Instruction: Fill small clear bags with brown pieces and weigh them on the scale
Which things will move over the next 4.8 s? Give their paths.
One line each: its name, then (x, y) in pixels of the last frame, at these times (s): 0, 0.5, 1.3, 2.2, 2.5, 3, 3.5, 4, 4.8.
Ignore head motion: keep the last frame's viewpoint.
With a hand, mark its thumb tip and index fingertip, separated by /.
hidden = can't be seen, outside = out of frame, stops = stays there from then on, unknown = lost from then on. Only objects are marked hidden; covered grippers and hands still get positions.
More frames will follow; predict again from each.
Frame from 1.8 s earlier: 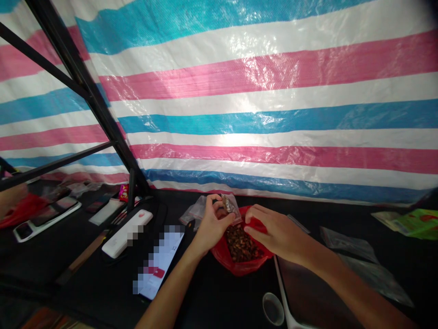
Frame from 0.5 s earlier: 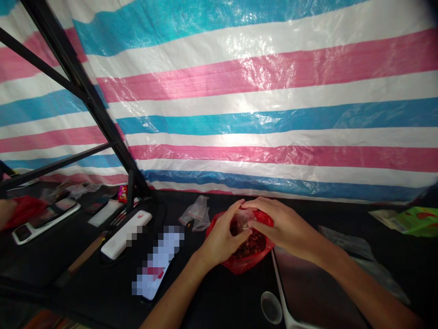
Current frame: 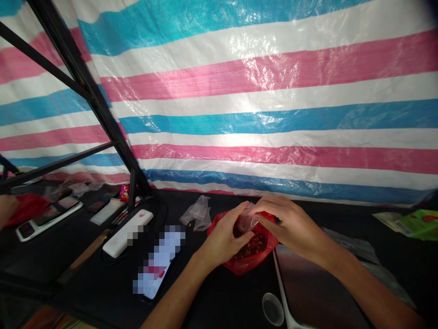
red plastic bag of brown pieces: (246, 247) (246, 247) (246, 247) (246, 247) (246, 239) (246, 226) (246, 235) (246, 234) (257, 229)
small clear bag: (247, 220) (252, 210) (298, 225) (321, 234) stops
left hand: (252, 235)/(248, 202) (233, 216)/(232, 196) (189, 226)/(188, 224) (216, 231)/(213, 222) (208, 230)/(214, 219) (200, 218)/(207, 211) (227, 231)/(232, 225) (224, 241)/(234, 212) (245, 238)/(258, 231)
right hand: (256, 214)/(247, 215) (265, 205)/(258, 209) (304, 204)/(298, 203) (282, 213)/(271, 204) (261, 218)/(257, 215) (276, 194)/(270, 190) (266, 226)/(258, 231) (277, 226)/(253, 211) (316, 202)/(306, 192)

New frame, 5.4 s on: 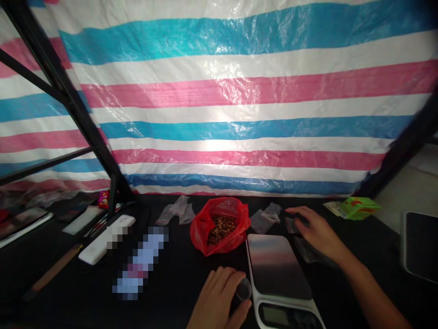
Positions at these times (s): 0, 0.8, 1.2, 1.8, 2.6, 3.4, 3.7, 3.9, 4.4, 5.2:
red plastic bag of brown pieces: (220, 227) (220, 227) (220, 227) (220, 227) (227, 225) (209, 220) (213, 221) stops
small clear plastic cup: (243, 289) (180, 239) stops
crumpled clear bags: (176, 212) (182, 210) (215, 211) (269, 213) (258, 213) stops
left hand: (241, 302)/(244, 276) (178, 211)/(172, 202) unknown
right hand: (295, 219)/(286, 212) (285, 224)/(281, 217) (286, 222)/(283, 215) (291, 224)/(285, 211) (286, 218)/(280, 212) (223, 225)/(215, 217) (243, 211)/(237, 209) (279, 236)/(274, 229) (303, 309)/(295, 264) (296, 299)/(293, 260)

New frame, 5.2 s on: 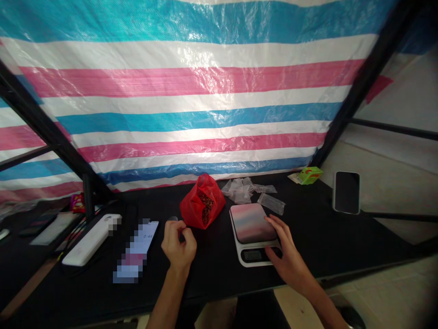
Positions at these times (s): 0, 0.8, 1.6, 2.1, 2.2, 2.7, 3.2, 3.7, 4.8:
left hand: (184, 227)/(187, 229) (187, 227)/(191, 231) (189, 228)/(193, 234) stops
right hand: (269, 244)/(266, 218) (271, 247)/(266, 220) (275, 252)/(265, 224) (274, 250)/(265, 222) (272, 248)/(266, 221) (274, 253)/(267, 221) (274, 251)/(267, 219) (273, 248)/(268, 219) (275, 253)/(268, 221)

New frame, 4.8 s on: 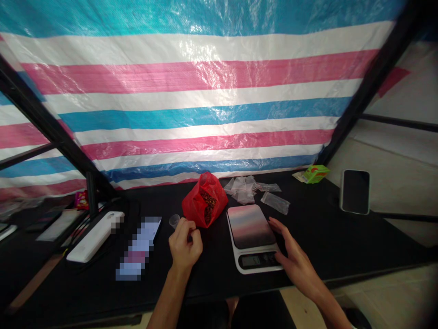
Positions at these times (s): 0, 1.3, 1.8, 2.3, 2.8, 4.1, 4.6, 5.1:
small clear plastic cup: (174, 221) (174, 221) (174, 221) (174, 221) hidden hidden (173, 217) (216, 197)
small clear bag: hidden hidden hidden hidden hidden (167, 185) (146, 187) (196, 192)
left hand: (192, 228)/(196, 235) (192, 228)/(196, 234) (192, 228)/(196, 235) (200, 223)/(207, 219) (193, 213)/(194, 203) (169, 185)/(162, 173) (151, 187)/(141, 176) (199, 197)/(196, 181)
right hand: (280, 254)/(272, 221) (272, 250)/(272, 217) (276, 253)/(273, 218) (272, 225)/(267, 214) (218, 196)/(209, 196) (195, 192)/(196, 199) (175, 222)/(178, 216) (216, 200)/(215, 197)

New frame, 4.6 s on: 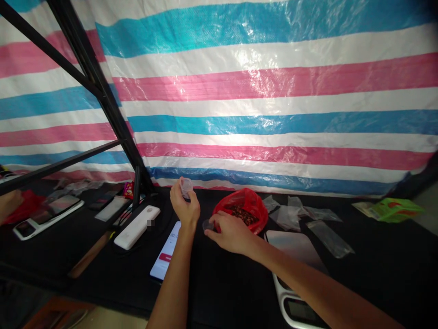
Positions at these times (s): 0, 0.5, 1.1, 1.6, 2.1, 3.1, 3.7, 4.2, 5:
small clear plastic cup: (208, 226) (254, 213) (255, 217) (246, 216) (241, 217) (249, 206) (246, 209) (251, 197) (249, 214)
small clear bag: (185, 188) (232, 203) (228, 206) (228, 204) (222, 200) (238, 208) (241, 213) (229, 204) (227, 206)
left hand: (190, 189)/(182, 178) (234, 208)/(233, 191) (229, 209)/(232, 195) (232, 208)/(235, 198) (228, 198)/(221, 186) (244, 211)/(242, 195) (250, 215)/(247, 200) (236, 202)/(232, 198) (235, 207)/(233, 209)
right hand: (209, 230)/(211, 225) (252, 216)/(251, 212) (258, 219)/(250, 219) (244, 221)/(245, 219) (239, 221)/(237, 219) (248, 211)/(244, 201) (254, 211)/(235, 205) (257, 200)/(246, 189) (252, 219)/(249, 214)

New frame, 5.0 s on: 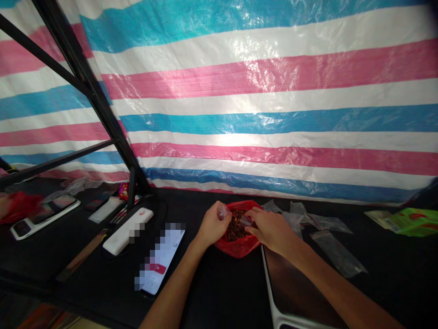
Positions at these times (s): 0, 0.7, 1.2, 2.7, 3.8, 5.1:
small clear plastic cup: (246, 221) (242, 226) (250, 212) (244, 217) (235, 227) (245, 227)
small clear bag: (222, 212) (221, 211) (216, 206) (210, 205) (229, 252) (208, 247)
left hand: (231, 213)/(228, 215) (233, 207)/(231, 209) (226, 203)/(225, 202) (219, 199)/(218, 204) (230, 245)/(233, 251) (216, 238)/(213, 248)
right hand: (249, 227)/(247, 220) (246, 231)/(239, 226) (248, 213)/(242, 210) (249, 221)/(240, 213) (240, 230)/(231, 222) (253, 231)/(244, 226)

